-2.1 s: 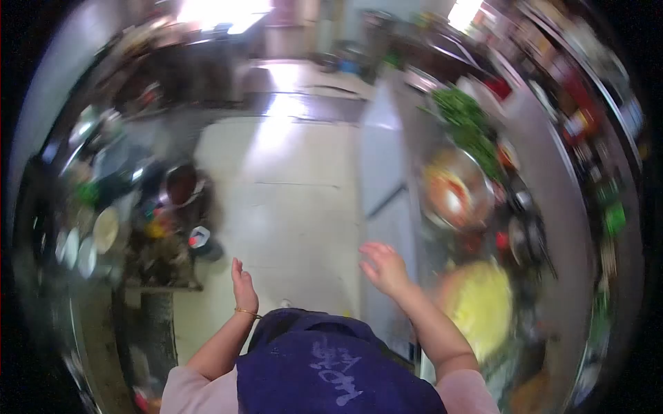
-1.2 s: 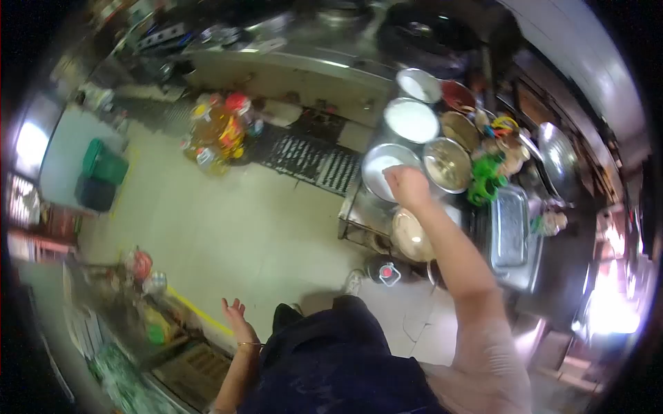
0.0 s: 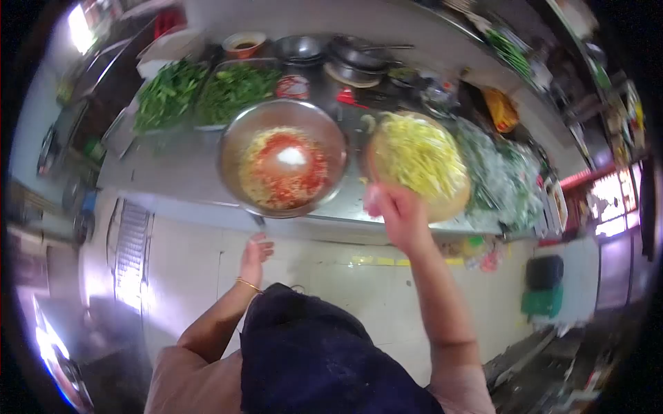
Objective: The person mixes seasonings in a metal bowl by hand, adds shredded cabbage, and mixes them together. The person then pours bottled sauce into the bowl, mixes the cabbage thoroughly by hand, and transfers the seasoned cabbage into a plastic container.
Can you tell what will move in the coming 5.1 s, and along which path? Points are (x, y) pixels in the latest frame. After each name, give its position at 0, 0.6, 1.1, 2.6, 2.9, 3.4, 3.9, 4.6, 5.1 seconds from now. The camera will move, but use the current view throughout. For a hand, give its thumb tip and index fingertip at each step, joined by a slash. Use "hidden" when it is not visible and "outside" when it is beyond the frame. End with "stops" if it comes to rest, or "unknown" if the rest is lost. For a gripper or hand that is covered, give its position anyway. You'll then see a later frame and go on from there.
large metal mixing bowl: (283, 158) (278, 157) (279, 157) hidden (285, 152) (287, 151) (291, 151) (301, 147) (310, 142)
left hand: (252, 241)/(264, 235) (216, 186)/(212, 184) (226, 169)/(219, 164) unknown
right hand: (379, 195)/(372, 200) (309, 131)/(302, 124) (295, 186)/(291, 179) (299, 151)/(301, 149) (289, 184)/(290, 176) (291, 181)/(283, 179) (312, 153)/(307, 152) (317, 167)/(316, 164) (318, 149)/(314, 145)

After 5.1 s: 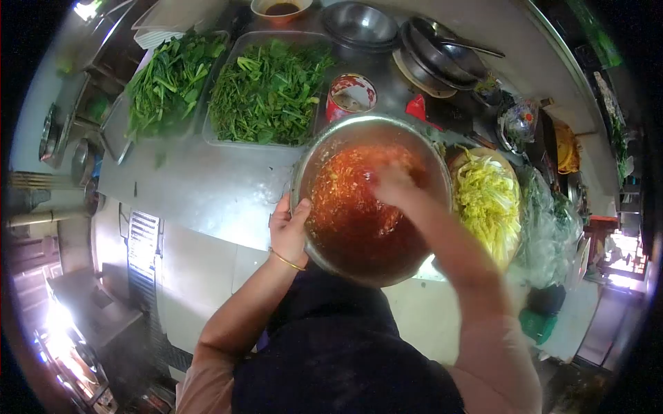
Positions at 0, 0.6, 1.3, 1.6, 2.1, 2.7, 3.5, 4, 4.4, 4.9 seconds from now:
large metal mixing bowl: (372, 200) (376, 197) (381, 197) (385, 198) (388, 199) (391, 199) (392, 198) (397, 202) (400, 203) (390, 201)
left hand: (306, 201)/(306, 187) (311, 200)/(312, 188) (317, 197)/(317, 183) (319, 196)/(320, 181) (323, 196)/(325, 180) (327, 194)/(329, 180) (329, 193)/(331, 182) (312, 197)/(328, 189) (337, 246)/(342, 232) (330, 244)/(332, 230)
right hand: (375, 191)/(370, 180) (365, 211)/(367, 193) (358, 218)/(352, 204) (353, 201)/(352, 182) (365, 237)/(355, 214) (382, 194)/(381, 179) (391, 195)/(388, 184) (387, 199)/(388, 191) (430, 232)/(431, 204) (475, 253)/(494, 215)

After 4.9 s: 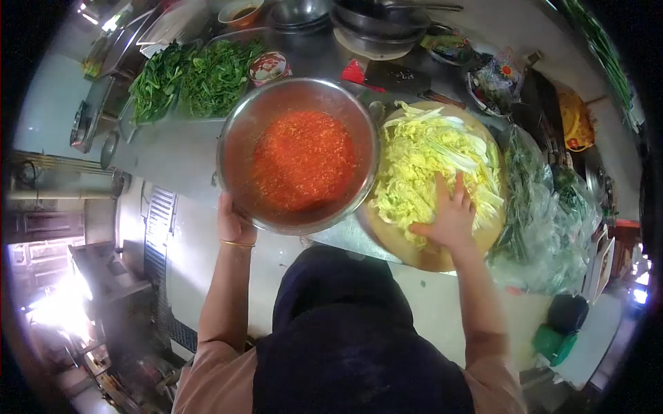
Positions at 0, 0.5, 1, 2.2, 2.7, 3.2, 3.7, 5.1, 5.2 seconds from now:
large metal mixing bowl: (297, 156) (294, 157) (288, 158) (298, 154) (298, 155) (295, 155) (278, 153) (295, 154) (295, 155)
shredded cabbage: (431, 166) (440, 165) (443, 165) (294, 157) (294, 157) (294, 157) (283, 156) (293, 160) (293, 160)
right hand: (419, 226)/(441, 175) (433, 209)/(452, 182) (463, 199)/(489, 161) (412, 206)/(420, 184) (427, 173)/(424, 118) (438, 178)/(450, 138) (287, 165)/(286, 125) (391, 171)/(395, 157) (411, 163)/(413, 154)

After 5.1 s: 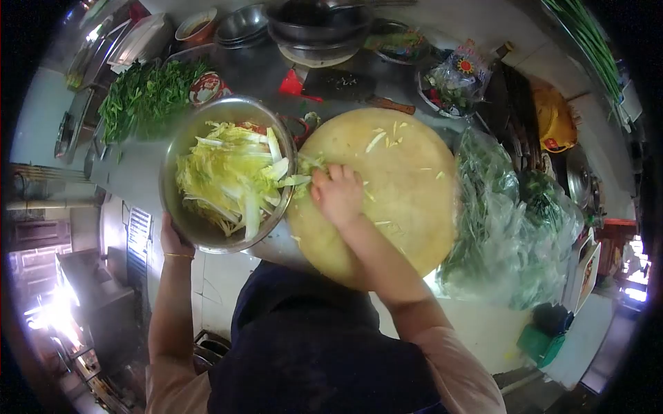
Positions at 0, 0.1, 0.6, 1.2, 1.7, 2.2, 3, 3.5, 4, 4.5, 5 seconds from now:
large metal mixing bowl: (229, 174) (229, 175) (228, 175) (229, 174) (231, 175) (228, 176) (225, 177) (216, 190) (215, 189) (197, 185) (191, 176)
shredded cabbage: (233, 177) (233, 177) (233, 177) (233, 177) (233, 177) (233, 177) (233, 177) (233, 177) (233, 177) (222, 186) (237, 164)
left hand: (169, 207)/(183, 196) (168, 207)/(182, 196) (166, 208)/(180, 194) (168, 210)/(181, 197) (168, 209)/(182, 196) (167, 207)/(181, 194) (165, 208)/(180, 196) (157, 217)/(172, 205) (157, 221)/(168, 213) (157, 212)/(165, 207) (159, 201)/(168, 194)
right hand: (317, 189)/(320, 174) (342, 178)/(344, 169) (232, 184)/(233, 158) (364, 165)/(390, 135) (301, 193)/(304, 180) (384, 149)/(389, 152) (334, 198)/(338, 191) (263, 188)/(268, 187) (283, 105)/(286, 99) (213, 180)/(215, 152) (221, 172)/(222, 126)

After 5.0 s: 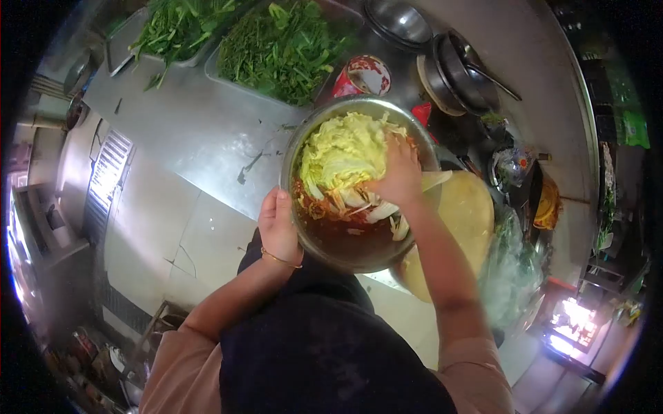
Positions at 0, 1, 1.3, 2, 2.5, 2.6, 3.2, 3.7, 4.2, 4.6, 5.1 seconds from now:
shredded cabbage: (350, 166) (354, 162) (358, 164) (344, 174) (373, 158) (372, 155) (346, 177) (360, 165) (373, 175) (353, 174) (355, 170)
right hand: (364, 181)/(385, 134) (330, 232)/(328, 222) (381, 192)/(378, 163) (364, 199)/(362, 163) (350, 209)/(351, 193) (363, 210)/(361, 194) (362, 190)/(367, 158) (314, 217)/(313, 212) (385, 218)/(378, 204) (346, 193)/(369, 151) (352, 212)/(347, 180)

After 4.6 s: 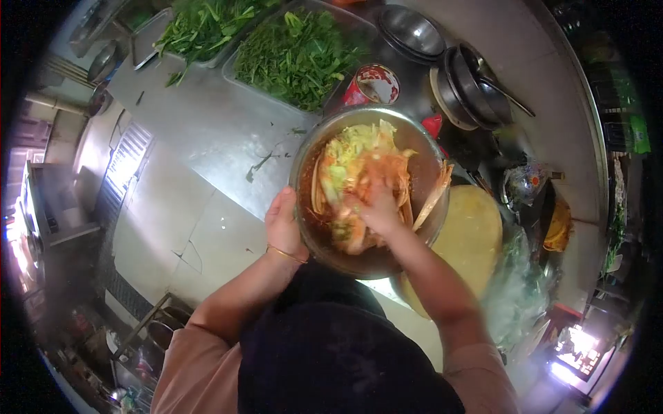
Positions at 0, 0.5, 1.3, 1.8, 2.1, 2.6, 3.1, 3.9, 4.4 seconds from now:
large metal mixing bowl: (370, 191) (366, 194) (367, 192) (368, 194) (370, 193) (368, 199) (369, 200) stops
right hand: (348, 198)/(374, 159) (352, 217)/(349, 184) (347, 214)/(345, 190) (355, 188)/(386, 161) (357, 192)/(370, 165) (369, 218)/(375, 197) (364, 254)/(365, 235) (367, 246)/(365, 236) (396, 209)/(396, 183)

